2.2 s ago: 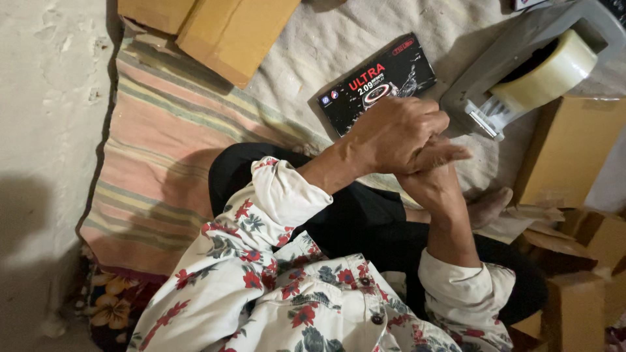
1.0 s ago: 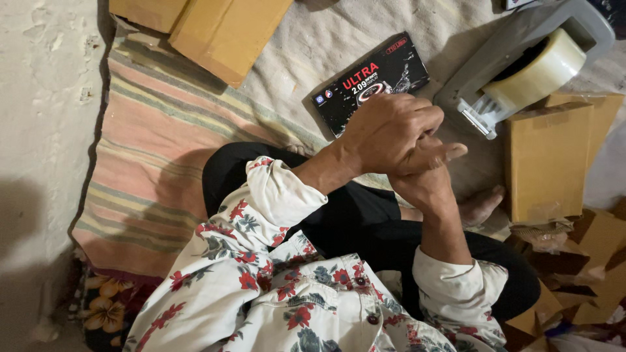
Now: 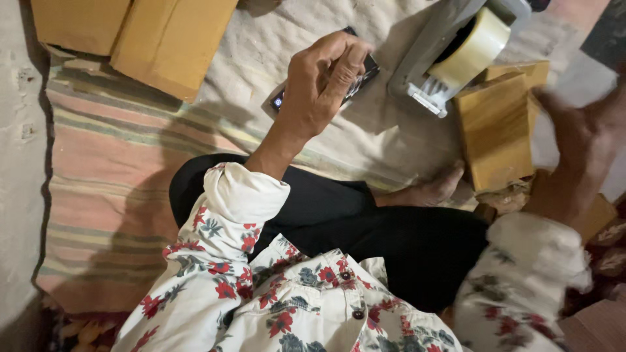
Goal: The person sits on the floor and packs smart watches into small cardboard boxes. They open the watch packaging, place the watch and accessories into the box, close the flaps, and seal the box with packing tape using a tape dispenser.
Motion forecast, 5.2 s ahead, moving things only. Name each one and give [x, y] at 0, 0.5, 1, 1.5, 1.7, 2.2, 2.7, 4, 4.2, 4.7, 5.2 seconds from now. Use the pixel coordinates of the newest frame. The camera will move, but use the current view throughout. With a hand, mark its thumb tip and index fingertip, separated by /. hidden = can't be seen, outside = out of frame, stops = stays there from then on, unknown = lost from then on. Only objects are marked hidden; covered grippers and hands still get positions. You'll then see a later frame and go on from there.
black ULTRA smartwatch box: [358, 70] [358, 70] [358, 70] [358, 70] [358, 70] [358, 70] [358, 70] [358, 70] [358, 70] [446, 55] [479, 54]
small brown cardboard box: [495, 132] [557, 141] [175, 73] [259, 21] [261, 13] outside [418, 103] [362, 111] [272, 78] [306, 96] [356, 132]
left hand: [360, 52]/[370, 57] [357, 135]/[354, 136] [377, 174]/[377, 171] outside outside outside [395, 202]/[377, 219] [327, 68]/[337, 58] [198, 29]/[211, 3] [253, 45]/[270, 22] [348, 69]/[354, 61]
right hand: [542, 101]/[582, 76] [516, 114]/[543, 92] [313, 27]/outside [358, 126]/[355, 114] [347, 124]/[343, 111] [358, 118]/[354, 96] [465, 68]/[446, 59] [428, 91]/[430, 57] [355, 104]/[371, 84] [454, 73]/[491, 55] [488, 74]/[503, 55]

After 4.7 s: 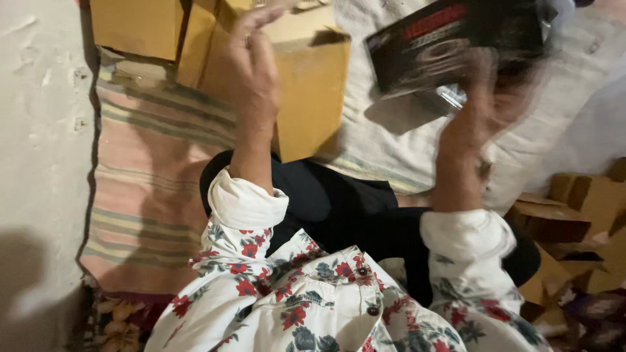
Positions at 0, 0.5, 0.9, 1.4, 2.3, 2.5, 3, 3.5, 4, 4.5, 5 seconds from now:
black ULTRA smartwatch box: [452, 44] [474, 42] [459, 55] [366, 81] hidden hidden hidden hidden hidden hidden hidden
small brown cardboard box: [305, 88] [357, 125] [355, 128] [343, 119] [373, 131] [377, 135] [395, 136] [387, 138] [387, 148] [378, 161] [375, 157]
left hand: [259, 35]/[277, 12] [359, 59]/[367, 50] [363, 55]/[372, 62] [357, 46]/[348, 59] [394, 90]/[391, 46] [384, 118]/[395, 72] [387, 106]/[400, 62] [391, 107]/[402, 40] [412, 121]/[405, 87] [408, 134]/[414, 102] [399, 132]/[406, 91]
right hand: [476, 63]/[520, 42] [511, 64]/[531, 43] [469, 75]/[555, 17] [369, 108]/[403, 69] [396, 90]/[431, 58] [400, 96]/[408, 60] [400, 98]/[416, 68] [382, 114]/[418, 71] [462, 115]/[468, 114] [460, 74]/[464, 90] [441, 108]/[436, 122]

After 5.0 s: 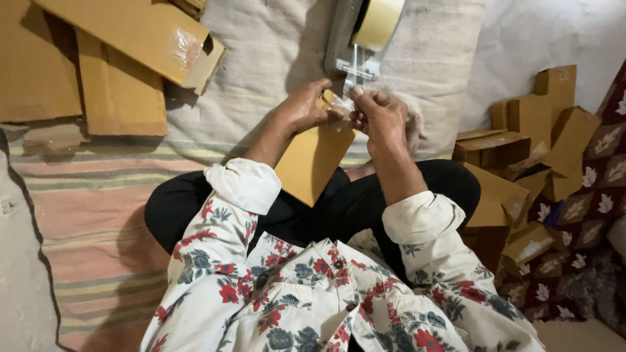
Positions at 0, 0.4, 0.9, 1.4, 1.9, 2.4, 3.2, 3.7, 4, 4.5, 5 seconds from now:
small brown cardboard box: [315, 152] [283, 145] [270, 125] [273, 107] [278, 114] [278, 118] [272, 99] [266, 107] [272, 102] [273, 85] [273, 90]
strip of clear packing tape: [354, 76] [348, 93] [336, 103] [284, 75] [285, 79] [293, 90] hidden hidden hidden hidden hidden
left hand: [335, 121]/[329, 82] [294, 103]/[279, 57] [276, 79]/[251, 54] [278, 86]/[248, 66] [284, 105]/[280, 62] [282, 96]/[289, 73] [282, 79]/[272, 59] [252, 91]/[228, 65] [269, 87]/[227, 50] [268, 72]/[231, 50] [289, 100]/[266, 51]
right hand: [356, 88]/[357, 103] [353, 95]/[351, 107] [337, 114]/[336, 122] [295, 80]/[297, 97] [287, 84]/[294, 102] [290, 95]/[293, 102] [287, 123]/[306, 130] [296, 90]/[294, 93] [280, 70]/[290, 74] [269, 105]/[288, 66] [260, 112]/[274, 53]

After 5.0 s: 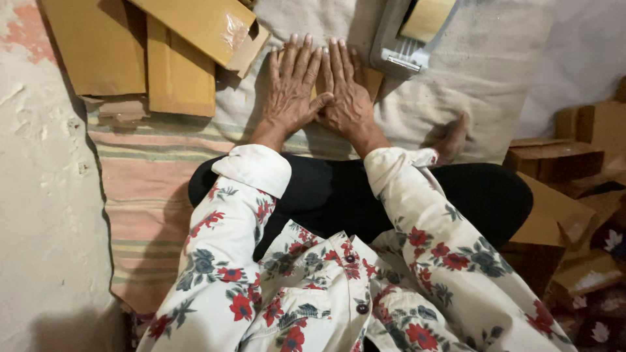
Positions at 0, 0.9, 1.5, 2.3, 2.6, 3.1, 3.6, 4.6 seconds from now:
small brown cardboard box: [323, 83] [339, 87] [328, 91] [310, 88] [320, 87] [309, 69] [312, 73] [321, 81]
left hand: [338, 94]/[320, 44] [341, 87]/[315, 42] [294, 102]/[316, 66] [313, 70]/[300, 49] [320, 73]/[303, 41] [312, 52]/[271, 42] [313, 57]/[279, 43] [284, 93]/[267, 54]
right hand: [308, 104]/[327, 46] [340, 99]/[369, 98] [350, 96]/[373, 74] [321, 46]/[337, 51] [326, 49]/[341, 54] [316, 58]/[338, 38] [328, 52]/[343, 51] [354, 111]/[371, 66]

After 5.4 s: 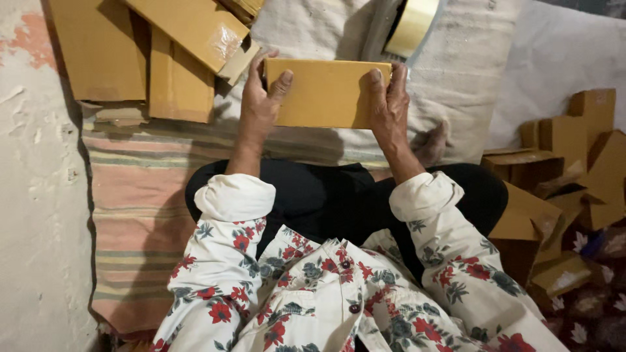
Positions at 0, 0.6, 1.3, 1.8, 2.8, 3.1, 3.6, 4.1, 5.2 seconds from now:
small brown cardboard box: [328, 94] [585, 70] hidden hidden hidden hidden hidden hidden hidden
small brown cardboard box: [191, 27] [191, 27] [191, 27] [173, 37] [254, 47] [246, 20] [224, 23] [212, 28] [213, 49]
smartwatch box with white printed back: hidden hidden outside outside outside outside outside outside [292, 93]
left hand: [289, 71]/[278, 52] [289, 63]/[289, 48] [178, 47]/[150, 45] [227, 59]/[176, 42] [290, 71]/outside [304, 27]/outside [260, 17]/outside [268, 1]/outside [298, 96]/[263, 83]
right hand: [374, 73]/[381, 67] [594, 130]/[584, 112] [478, 84]/[458, 75] [321, 130]/[323, 122] [330, 137]/[331, 122] [333, 138]/[330, 121] [328, 141]/[328, 120] [333, 141]/[332, 123] [331, 114]/[336, 103]

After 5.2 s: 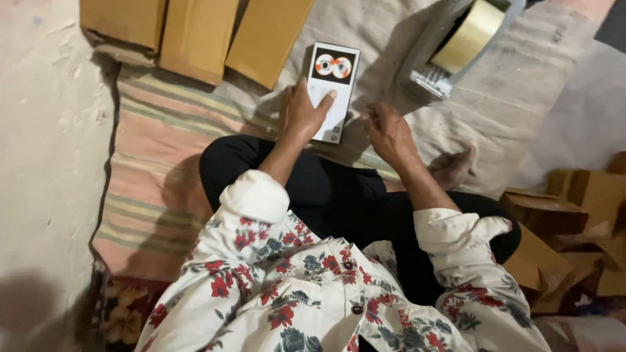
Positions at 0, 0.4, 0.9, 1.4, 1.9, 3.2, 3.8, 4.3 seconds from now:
small brown cardboard box: [269, 37] [269, 37] [269, 37] [269, 37] [269, 37] [269, 37] [257, 39] [272, 44]
smartwatch box with white printed back: [331, 93] [353, 105] [363, 92] [357, 78] [357, 70] [324, 60] stops
left hand: [334, 96]/[301, 76] [350, 91]/[333, 88] [353, 80]/[344, 94] [327, 64]/[341, 73] [349, 75]/[344, 63] [312, 32]/[304, 12] [277, 58]/[234, 10] [294, 64]/[236, 8]
right hand: [364, 121]/[370, 110] [364, 117]/[372, 97] [362, 110]/[384, 81] [386, 88]/[378, 85] [359, 103]/[376, 81] [396, 79]/[390, 73] [387, 91]/[386, 86] [400, 83]/[390, 71]

